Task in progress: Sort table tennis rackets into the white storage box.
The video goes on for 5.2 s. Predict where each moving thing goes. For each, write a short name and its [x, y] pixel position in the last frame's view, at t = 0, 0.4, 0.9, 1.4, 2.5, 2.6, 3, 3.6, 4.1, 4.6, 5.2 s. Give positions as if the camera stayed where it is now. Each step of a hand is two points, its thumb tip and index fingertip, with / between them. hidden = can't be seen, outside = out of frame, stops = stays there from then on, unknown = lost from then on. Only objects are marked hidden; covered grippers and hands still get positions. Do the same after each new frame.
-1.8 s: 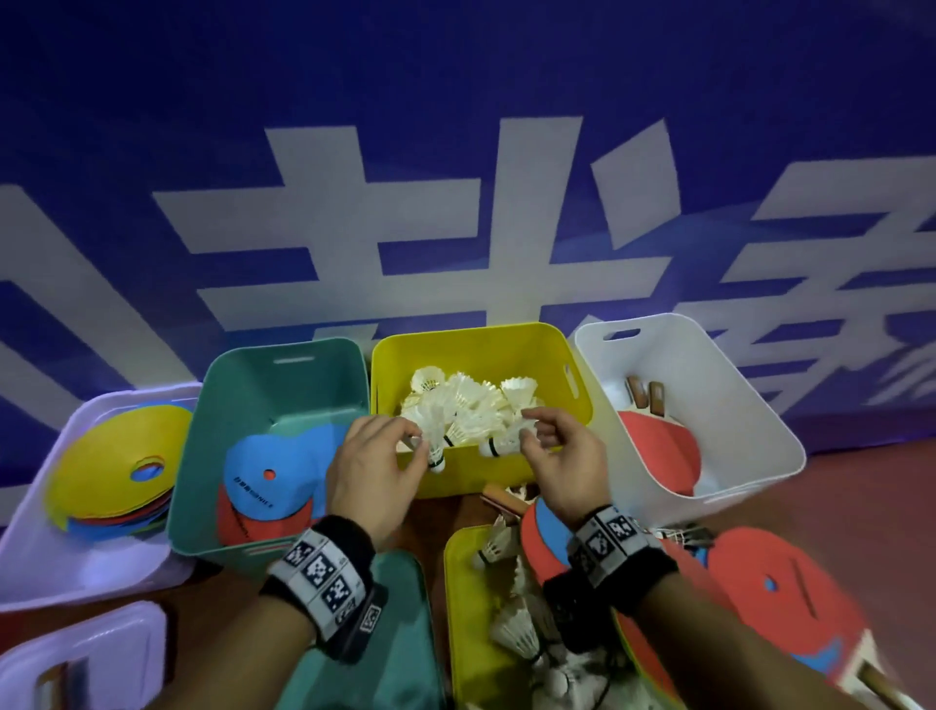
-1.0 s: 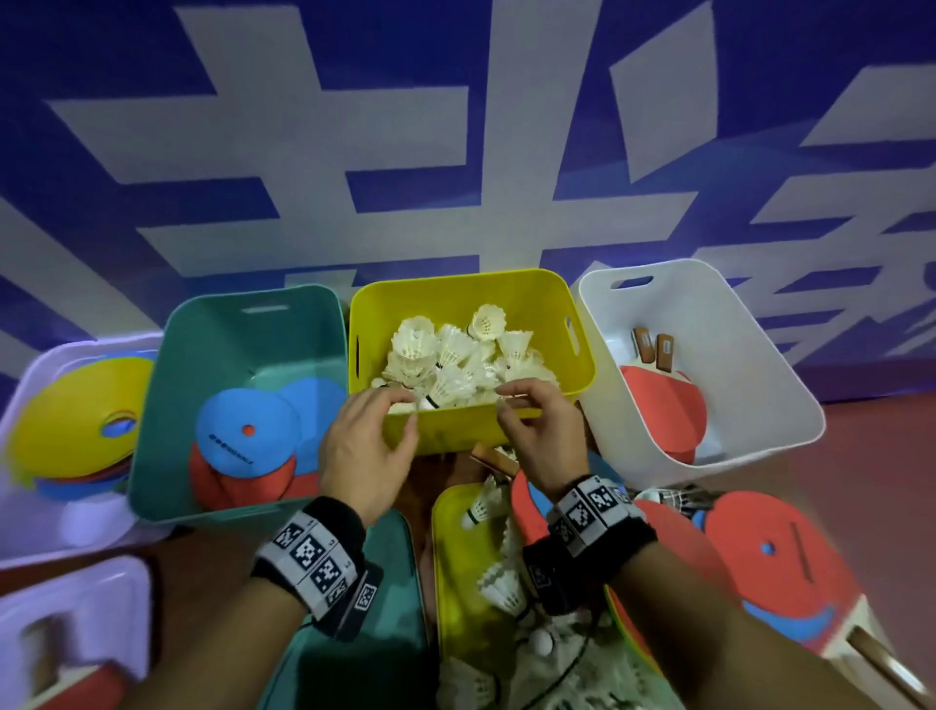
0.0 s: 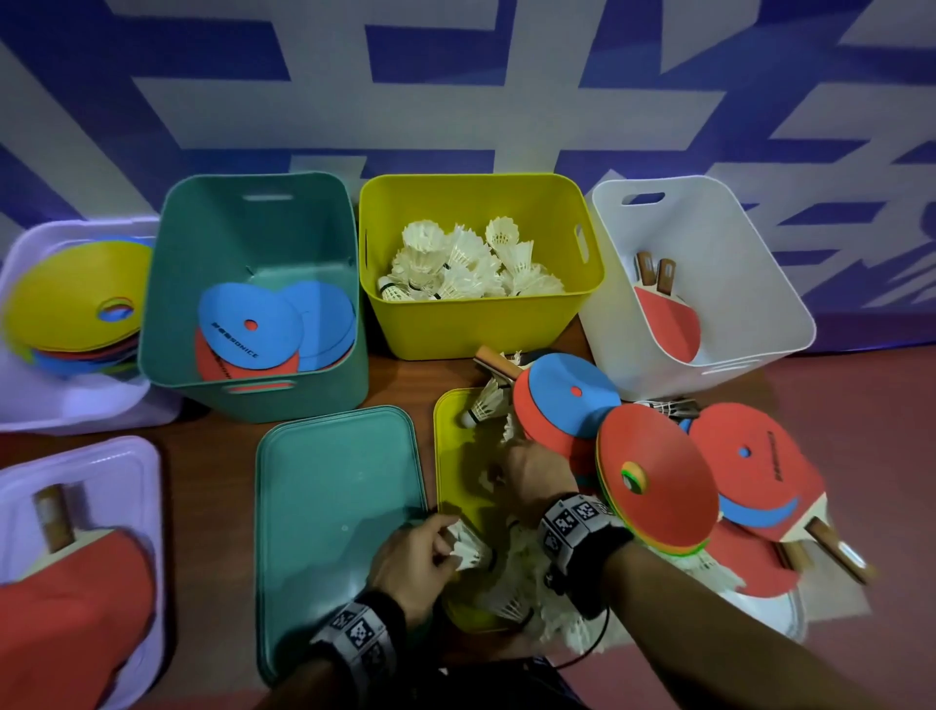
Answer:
white shuttlecock: [468, 547] [446, 461] [429, 309] [437, 238] [412, 279] stops
white shuttlecock: [493, 477] [476, 413] [486, 281] [516, 224] hidden hidden hidden hidden hidden hidden hidden
white shuttlecock: [487, 404] [487, 404] [487, 404] [487, 404] [487, 404] [487, 404] [486, 413] [436, 327] [425, 219] [427, 240] [427, 240]
white shuttlecock: hidden hidden hidden hidden hidden hidden [511, 464] [511, 308] [501, 226] [514, 242] [514, 242]
left hand: [462, 558]/[461, 517] [432, 478]/[434, 452] [407, 319]/[405, 290] [422, 238]/[421, 219] [448, 438]/[451, 426] [454, 435]/[457, 418] [470, 426]/[478, 389] [455, 340]/[429, 319] [445, 222]/[398, 192] [437, 277]/[434, 251] [509, 464]/[500, 434]
right hand: [498, 469]/[502, 467] [482, 433]/[483, 433] [504, 299]/[506, 298] [533, 235]/[534, 234] [511, 427]/[508, 422] [510, 431]/[509, 428] [516, 418]/[508, 417] [547, 307]/[547, 301] [538, 217]/[540, 214] [542, 247]/[541, 239] [539, 399]/[553, 377]

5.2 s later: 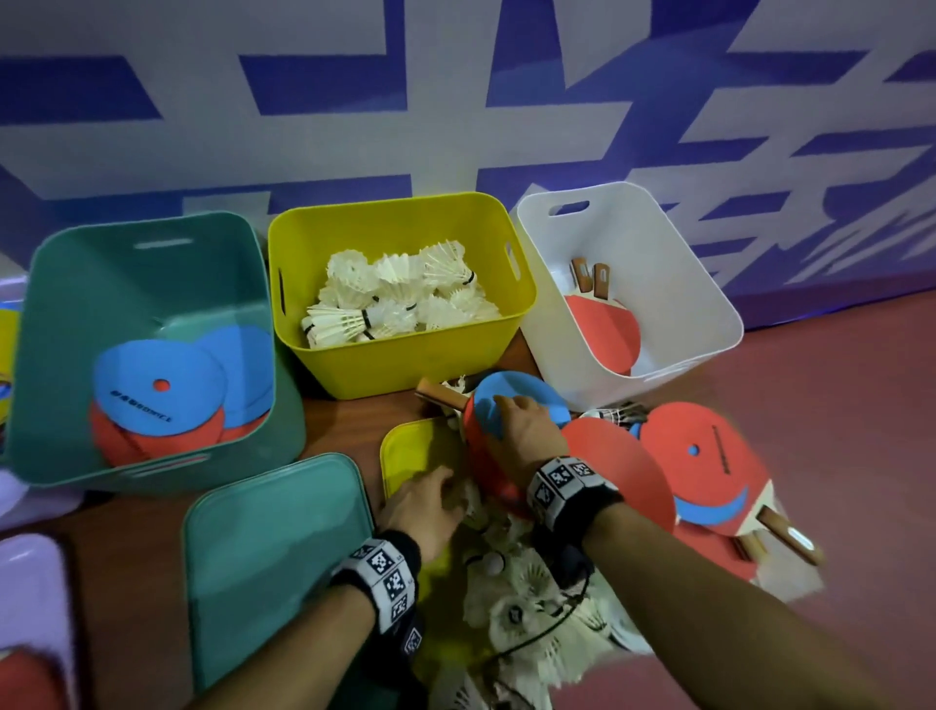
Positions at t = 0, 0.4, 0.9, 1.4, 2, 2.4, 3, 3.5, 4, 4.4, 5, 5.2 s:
blue flat marker disc: [521, 401] [520, 404] [466, 388] [333, 376] [224, 381] stops
white shuttlecock: [471, 502] [452, 505] [395, 461] [201, 423] [149, 387] [355, 236] [307, 267] stops
white shuttlecock: hidden hidden hidden hidden hidden hidden hidden hidden [434, 700] [404, 661] [385, 531] [372, 499]
white shuttlecock: hidden hidden hidden hidden hidden hidden hidden hidden hidden [477, 622] [461, 610] [447, 597]
left hand: [464, 501]/[452, 468] [456, 511]/[449, 497] [394, 468]/[388, 473] [182, 435]/[178, 432] [86, 388]/[97, 394] [261, 313]/[246, 288] [425, 646]/[413, 585] outside/[437, 660] [426, 706]/[422, 675] [397, 660]/[388, 657] [374, 530]/[360, 527] [358, 493]/[345, 491]
right hand: [487, 428]/[500, 402] [488, 431]/[510, 410] [474, 400]/[486, 409] [347, 312]/[341, 322] [204, 341]/[196, 329] [348, 253]/[374, 241] [471, 504]/[468, 495] [513, 665]/[497, 628] [508, 699]/[512, 690] [496, 659]/[497, 657] [455, 582]/[462, 571] [443, 557]/[452, 554]

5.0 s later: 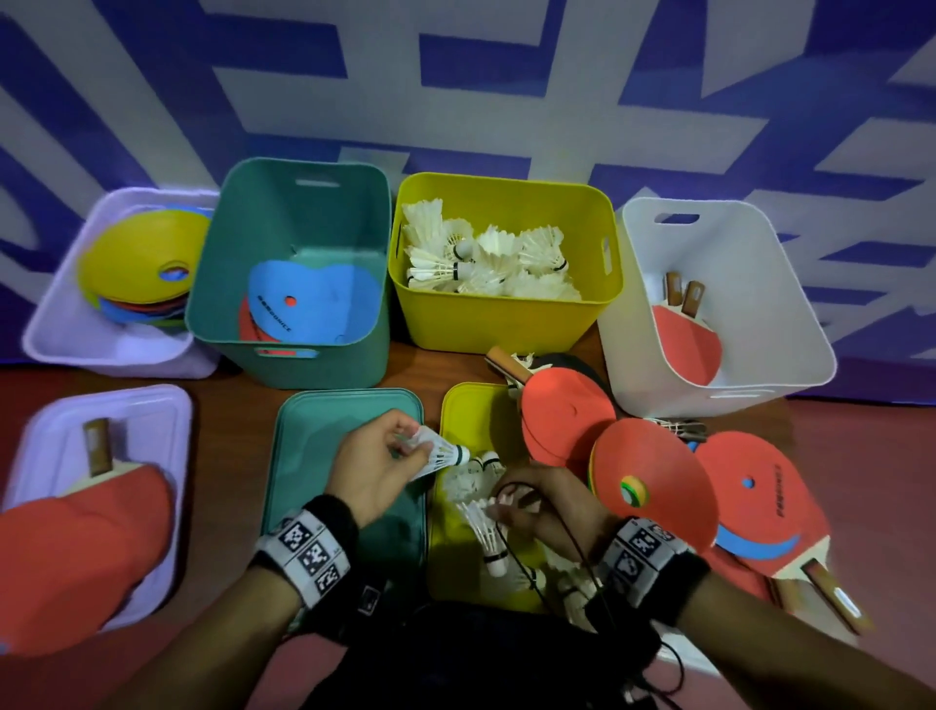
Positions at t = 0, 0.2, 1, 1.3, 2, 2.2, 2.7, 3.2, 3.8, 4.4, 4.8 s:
white shuttlecock: [437, 452] [434, 421] [456, 394] [460, 365] [453, 229] [447, 261] hidden hidden hidden hidden hidden
white shuttlecock: [486, 533] [478, 514] [544, 459] [517, 354] [535, 211] [531, 233] hidden hidden hidden hidden hidden
white shuttlecock: hidden hidden [429, 550] [429, 550] [429, 550] [429, 550] [429, 550] [443, 558] [434, 467] [471, 262] [474, 278]
white shuttlecock: hidden hidden hidden [488, 540] [488, 540] [488, 540] [488, 540] [490, 541] [501, 470] [560, 269] [572, 264]
left hand: [429, 448]/[419, 442] [424, 412]/[415, 407] [448, 389]/[440, 382] [451, 360]/[442, 351] [477, 223]/[457, 192] [469, 263]/[460, 230] [460, 459]/[461, 442] [451, 580]/[442, 534] [441, 484]/[435, 456] [477, 268]/[463, 243] [467, 287]/[457, 257]
right hand: [486, 508]/[494, 504] [483, 480]/[490, 483] [541, 442]/[536, 436] [531, 355]/[525, 354] [532, 212]/[560, 171] [543, 275]/[550, 257] [516, 482]/[517, 462] [486, 554]/[478, 523] [508, 449]/[511, 452] [578, 263]/[577, 253] [569, 299]/[564, 280]

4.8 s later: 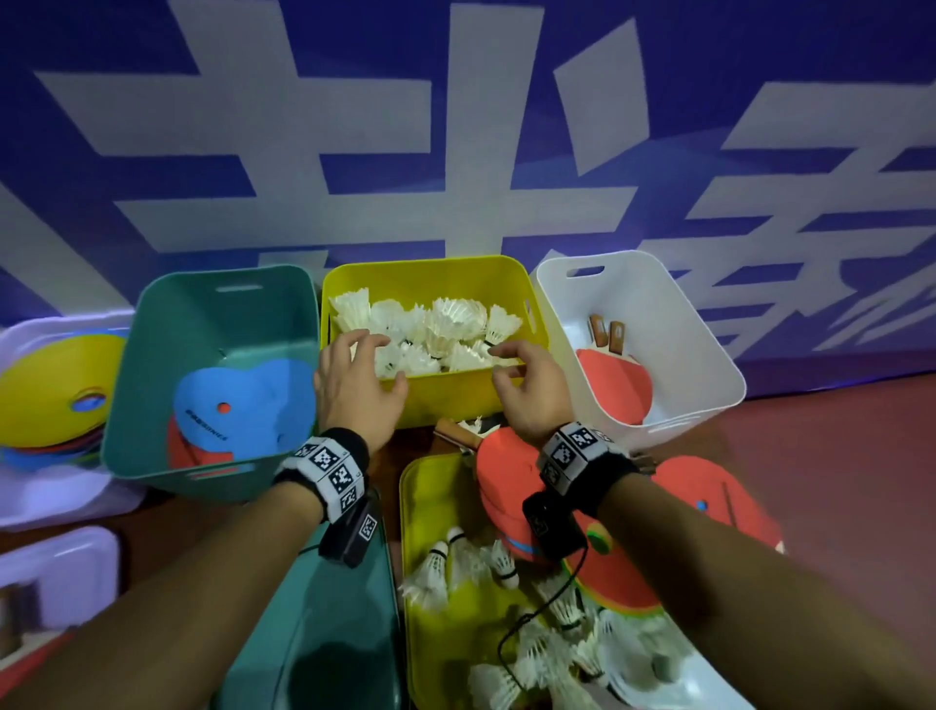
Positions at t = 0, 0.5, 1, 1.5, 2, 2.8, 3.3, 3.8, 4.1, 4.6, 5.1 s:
table tennis racket with black face: [459, 435] [459, 435] [459, 435] [459, 435] [459, 435] [459, 435] [459, 435] [469, 458] [464, 476] [484, 449] [430, 454]
red flat marker disc: [509, 471] [509, 471] [509, 471] [509, 471] [509, 471] [509, 471] [509, 471] [509, 471] [509, 471] [515, 495] [510, 527]
white shuttlecock: [427, 577] [427, 577] [431, 578] [438, 593] [450, 571] [399, 307] [388, 318] stops
white shuttlecock: [467, 558] [467, 558] [455, 552] [466, 526] [467, 512] [467, 356] hidden hidden hidden hidden hidden
left hand: [401, 373]/[387, 346] [430, 559]/[413, 531] [432, 583]/[413, 565] [404, 589]/[409, 576] [442, 560]/[447, 547] [393, 333]/[383, 306] [468, 487]/[465, 460] [460, 472]/[457, 448] [454, 482]/[447, 466] [440, 484]/[426, 472] [390, 503]/[372, 497]
right hand: [499, 369]/[491, 352] [471, 550]/[465, 531] [462, 548]/[455, 539] [475, 511]/[474, 502] [476, 494]/[473, 486] [503, 352]/[499, 335] [540, 522]/[544, 503] [548, 524]/[565, 503] [543, 520]/[561, 500] [513, 491]/[544, 422] [503, 510]/[504, 464]

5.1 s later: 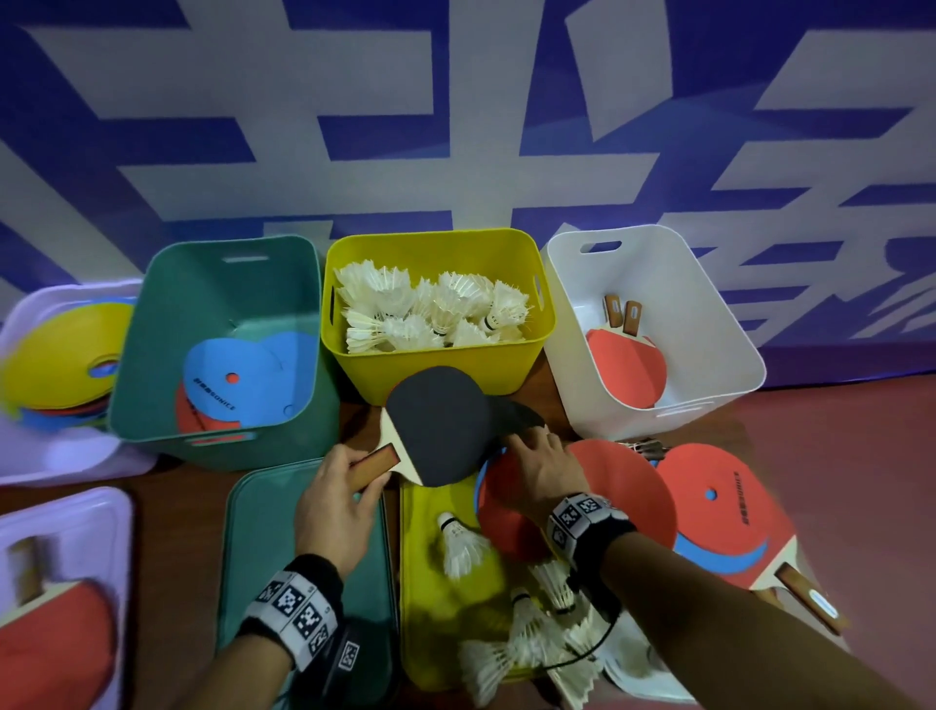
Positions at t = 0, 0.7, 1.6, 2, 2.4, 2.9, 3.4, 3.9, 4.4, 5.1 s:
table tennis racket with black face: [429, 429] [429, 417] [477, 348] [547, 325] [631, 305] [637, 369] stops
red flat marker disc: [509, 505] [508, 514] [485, 462] [485, 482] [498, 482] [515, 483] [463, 387] [252, 331] [284, 381] [284, 381]
blue flat marker disc: [481, 483] [481, 483] [481, 483] [481, 483] [481, 483] [481, 483] [481, 483] [481, 483] [481, 483] [504, 447]
left hand: [385, 476]/[367, 469] [385, 472]/[366, 469] [434, 414]/[419, 416] [505, 373]/[488, 372] [623, 308]/[606, 312] [627, 331]/[629, 330] [411, 374]/[414, 351] [178, 352]/[166, 336] [355, 479]/[367, 461] [440, 473]/[437, 461]
right hand: [502, 488]/[506, 442] [516, 501]/[505, 473] [521, 451]/[499, 429] [515, 462]/[495, 430] unknown

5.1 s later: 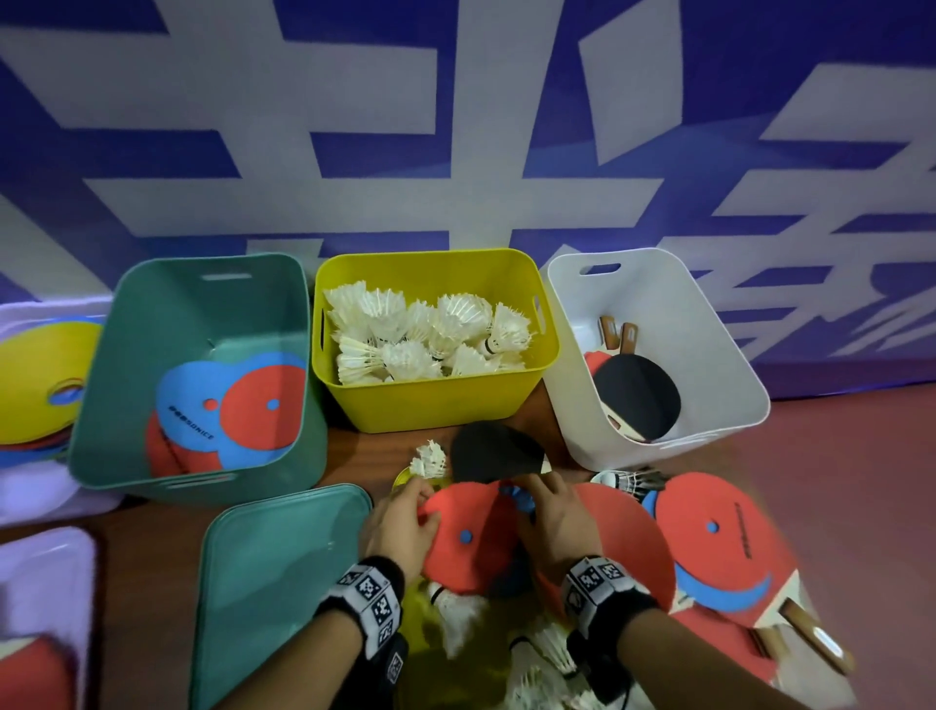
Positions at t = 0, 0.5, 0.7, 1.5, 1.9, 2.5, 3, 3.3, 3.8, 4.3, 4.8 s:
red flat marker disc: [467, 536] [425, 523] [399, 511] [191, 373] [218, 416] stops
blue flat marker disc: [518, 505] [488, 545] [469, 507] [358, 448] [334, 429] [246, 394] [273, 415] stops
red flat marker disc: [468, 538] [468, 538] [468, 538] [468, 538] [468, 538] [468, 538] [468, 538] [468, 538] [508, 536] [483, 541] [303, 506]
red saucer cone: [617, 545] [617, 545] [617, 545] [617, 545] [617, 545] [617, 545] [617, 545] [594, 549] [570, 551] [565, 559] [472, 524]
left hand: [437, 511]/[433, 497] [387, 517]/[377, 519] [352, 509]/[346, 507] [111, 403]/[98, 365] [149, 442]/[159, 419] [125, 475]/[125, 449] [333, 558]/[343, 536] [430, 577]/[431, 543] [480, 542]/[468, 540] [446, 529]/[444, 539] [314, 493]/[316, 495]
right hand: [521, 515]/[512, 482] [503, 509]/[500, 504] [490, 494]/[490, 485] [393, 428]/[391, 419] [345, 390]/[328, 386] [247, 410]/[249, 390] [442, 542]/[442, 521] [529, 532]/[539, 496] [572, 552]/[583, 478] [572, 536]/[581, 508] [476, 468]/[473, 445]

